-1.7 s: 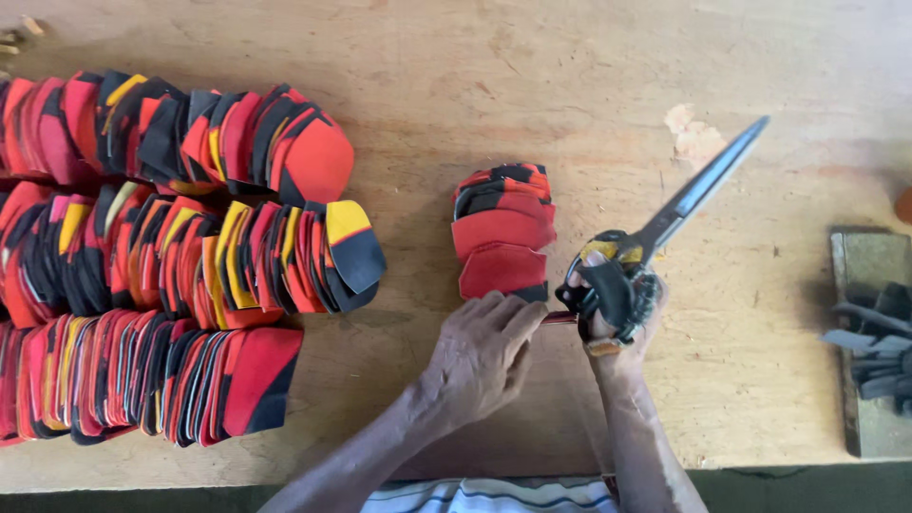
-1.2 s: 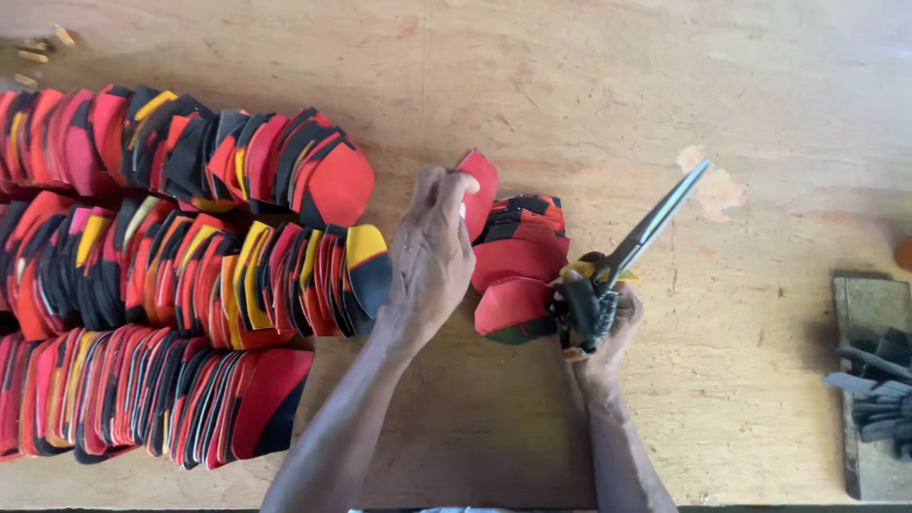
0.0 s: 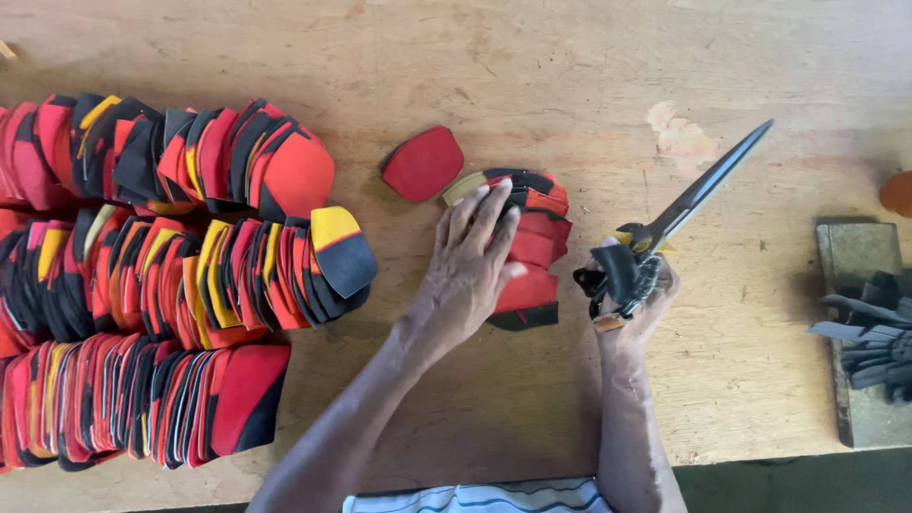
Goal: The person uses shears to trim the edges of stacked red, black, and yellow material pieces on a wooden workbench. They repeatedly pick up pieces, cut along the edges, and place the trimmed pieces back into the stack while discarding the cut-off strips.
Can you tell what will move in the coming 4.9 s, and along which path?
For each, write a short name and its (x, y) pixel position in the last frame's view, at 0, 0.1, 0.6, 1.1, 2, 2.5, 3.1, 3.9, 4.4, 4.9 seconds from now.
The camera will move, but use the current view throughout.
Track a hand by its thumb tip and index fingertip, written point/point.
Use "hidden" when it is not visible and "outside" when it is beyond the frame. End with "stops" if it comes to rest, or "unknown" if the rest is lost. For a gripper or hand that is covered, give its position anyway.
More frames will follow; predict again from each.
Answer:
large black-handled shears: (648, 239) (650, 238) (626, 242) (625, 240) (653, 238) (673, 241) (673, 240) (677, 236) (630, 227) (608, 278)
red piece with black edge band: (526, 296) (526, 296) (526, 296) (526, 296) (526, 296) (526, 296) (560, 320) (537, 267) (545, 249) (536, 255)
plain red piece: (530, 249) (530, 249) (532, 275) (413, 152) (425, 165) stops
small stack of red and black pieces: (524, 208) (521, 209) (516, 219) (516, 219) (535, 224) (553, 247) (538, 244) (544, 238) (559, 242) (564, 239)
left hand: (519, 281)/(517, 213) (512, 262)/(513, 219) (517, 271)/(505, 261) (419, 138)/(406, 127) (551, 257)/(514, 156) (547, 310)/(555, 229) (519, 320)/(538, 300) (508, 283)/(467, 234) (524, 274)/(549, 200) (533, 275)/(504, 213)
right hand: (610, 250)/(612, 241) (613, 246)/(626, 238) (587, 251)/(589, 254) (583, 250)/(582, 252) (608, 244)/(608, 242) (632, 242)/(638, 239) (636, 239)/(640, 235) (641, 235)/(643, 229) (627, 246)/(604, 231) (575, 297)/(577, 294)

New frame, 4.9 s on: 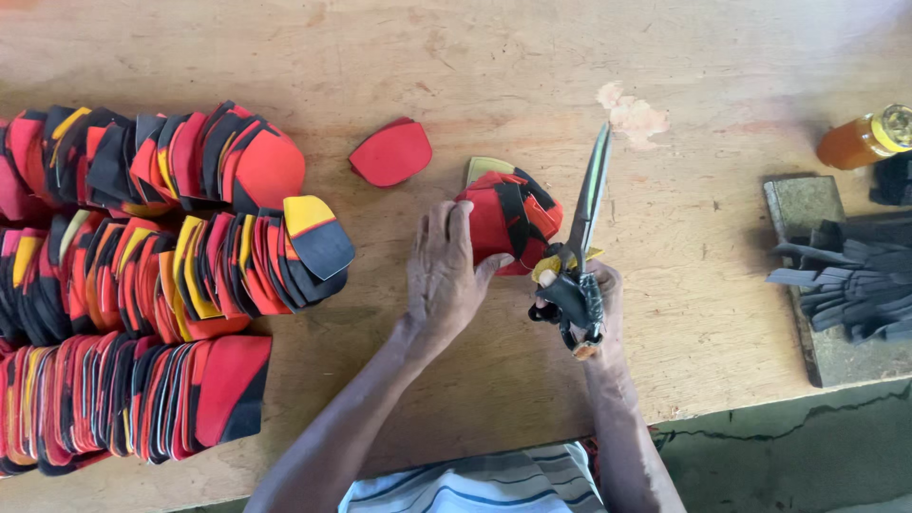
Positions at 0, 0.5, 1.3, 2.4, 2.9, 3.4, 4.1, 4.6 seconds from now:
large black-handled shears: (576, 254) (582, 243) (547, 249) (526, 260) (577, 269) (533, 265) (509, 264) (507, 252)
red piece with black edge band: (494, 221) (501, 208) (489, 199) (542, 190) (478, 171) (463, 143) (437, 143) (434, 142)
left hand: (505, 257)/(469, 198) (484, 244)/(478, 181) (492, 212)/(484, 183) (533, 258)/(532, 222) (497, 201)/(479, 157) (473, 180)/(467, 149) (495, 157)/(469, 130) (498, 154)/(475, 129)
right hand: (547, 275)/(549, 274) (552, 268)/(547, 267) (526, 274)/(556, 269) (538, 270)/(542, 262) (547, 281)/(555, 276) (508, 285)/(507, 278) (482, 289)/(478, 284) (474, 272)/(479, 263)

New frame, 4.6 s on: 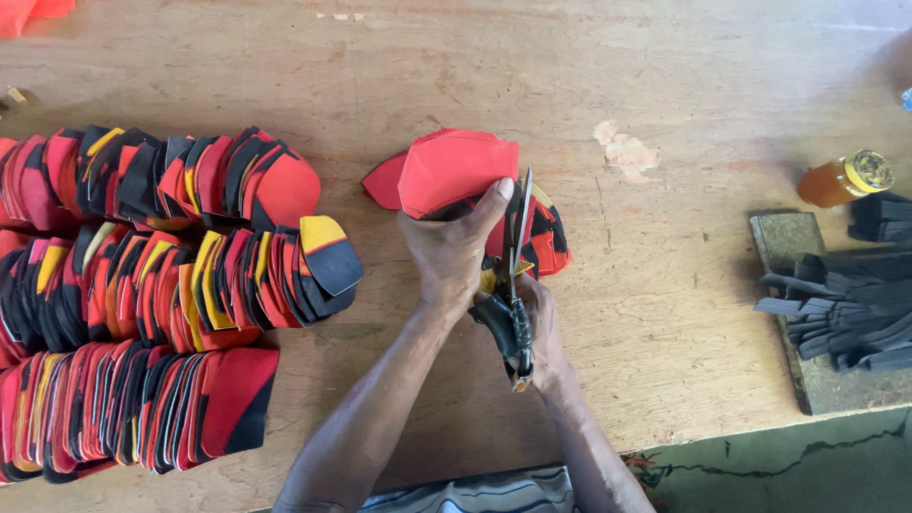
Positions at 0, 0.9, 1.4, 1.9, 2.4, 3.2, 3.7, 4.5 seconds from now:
large black-handled shears: (509, 276) (512, 275) (513, 278) (512, 277) (525, 262) (537, 250) (539, 256) (532, 277)
red piece with black edge band: (457, 174) (461, 175) (464, 175) (463, 176) (475, 183) (487, 180) (490, 176) (492, 186)
left hand: (505, 185)/(484, 162) (508, 185)/(492, 166) (510, 186)/(489, 163) (499, 180)/(489, 165) (512, 188)/(503, 171) (517, 188)/(515, 177) (520, 187)/(518, 173) (516, 198)/(513, 184)
right hand: (477, 295)/(482, 286) (479, 289)/(485, 298) (486, 297)/(485, 298) (483, 300)/(484, 297) (496, 276)/(496, 276) (501, 260)/(504, 254) (509, 271)/(506, 279) (501, 286)/(503, 293)

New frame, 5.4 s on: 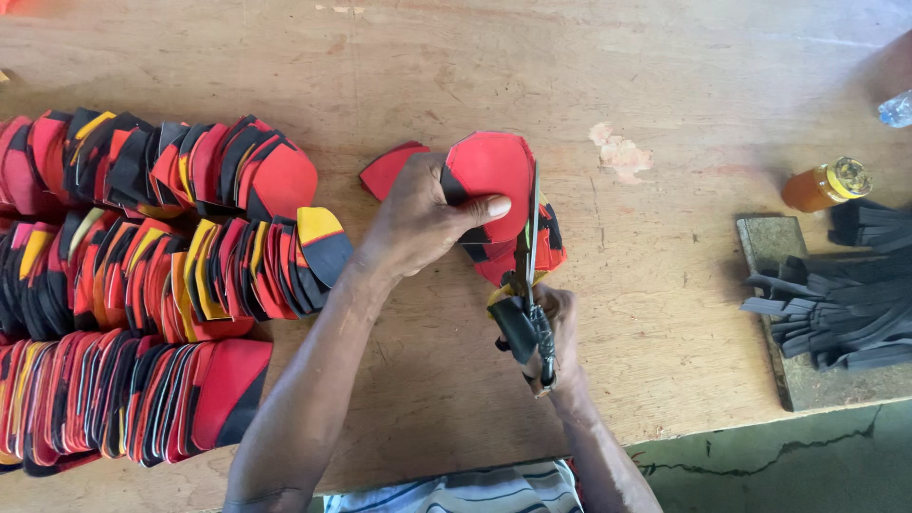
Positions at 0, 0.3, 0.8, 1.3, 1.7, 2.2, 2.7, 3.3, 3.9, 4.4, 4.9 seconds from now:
large black-handled shears: (526, 281) (517, 288) (526, 274) (522, 269) (531, 260) (528, 272) (531, 273) (529, 285) (527, 292) (524, 313) (532, 318)
red piece with black edge band: (489, 185) (487, 193) (492, 202) (492, 210) (496, 209) (489, 210) (491, 216) (484, 215) (479, 223) (474, 242) (483, 263)
left hand: (510, 206)/(500, 199) (506, 190)/(498, 178) (512, 204)/(507, 198) (510, 198)/(505, 178) (515, 200)/(510, 181) (510, 205)/(508, 178) (513, 206)/(502, 180) (512, 202)/(492, 186) (506, 217)/(500, 200) (509, 224)/(490, 219) (519, 247)/(466, 229)
right hand: (503, 299)/(499, 301) (490, 302)/(491, 309) (496, 293)/(495, 288) (494, 281)/(494, 284) (497, 273)/(500, 275) (501, 281)/(503, 284) (503, 286)/(502, 284) (503, 303)/(508, 311) (504, 304)/(510, 319) (499, 333)/(501, 333) (508, 332)/(507, 339)

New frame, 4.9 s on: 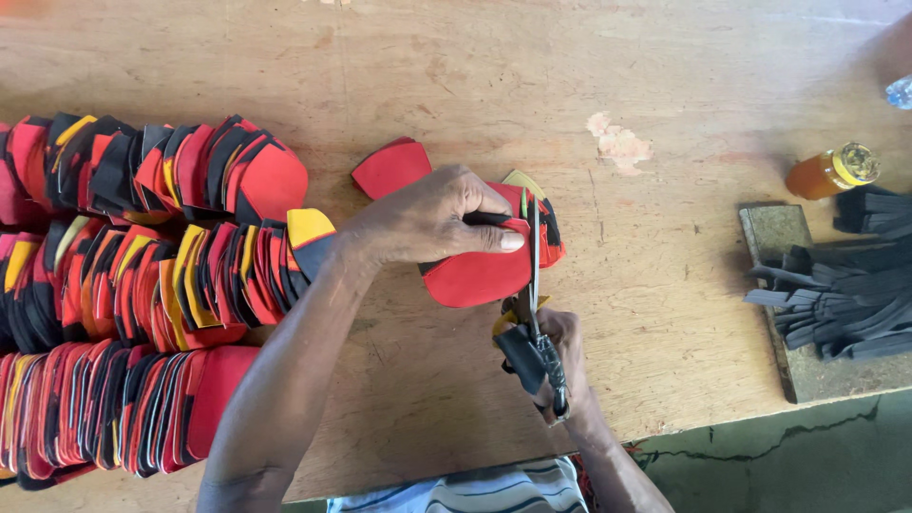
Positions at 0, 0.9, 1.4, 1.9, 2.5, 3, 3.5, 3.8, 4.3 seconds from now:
large black-handled shears: (530, 315) (517, 297) (508, 297) (487, 305) (512, 291) (477, 286) (499, 286) (501, 288) (506, 269)
red piece with black edge band: (477, 262) (476, 155) (450, 111) (466, 146) (420, 153) (449, 168) (446, 157) (455, 137) (469, 144)
left hand: (515, 245)/(460, 228) (490, 183)/(461, 132) (463, 136)/(404, 41) (451, 148)/(452, 119) (420, 155)/(433, 149) (440, 170)/(445, 161) (437, 164)/(438, 144) (477, 169)/(464, 139) (495, 172)/(479, 135)
right hand: (506, 329)/(506, 336) (493, 308)/(486, 302) (483, 313)/(476, 302) (475, 354)/(468, 361) (477, 315)/(480, 329) (455, 312)/(459, 337) (470, 303)/(481, 327) (475, 298)/(467, 297) (476, 282)/(485, 284)

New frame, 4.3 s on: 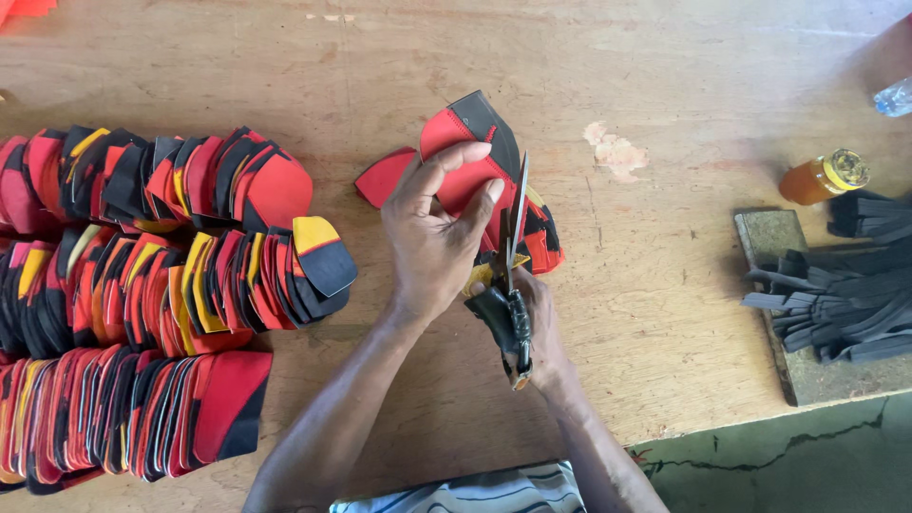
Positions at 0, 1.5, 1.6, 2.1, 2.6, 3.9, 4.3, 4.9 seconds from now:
large black-handled shears: (506, 275) (511, 279) (511, 279) (516, 261) (516, 270) (520, 261) (518, 268) (527, 278)
red piece with black edge band: (469, 154) (476, 156) (475, 158) (485, 166) (482, 169) (483, 176) (480, 185) (495, 220)
left hand: (494, 180)/(478, 145) (499, 187)/(487, 149) (498, 182)/(486, 146) (508, 186)/(499, 143) (505, 189)/(497, 144) (510, 194)/(502, 144) (505, 201)/(502, 151) (511, 235)/(517, 190)
right hand: (477, 289)/(486, 290) (485, 298)/(484, 297) (489, 296)/(484, 295) (485, 269)/(484, 278) (497, 287)/(485, 291) (494, 278)/(508, 260) (497, 294)/(490, 294) (505, 295)/(499, 296)

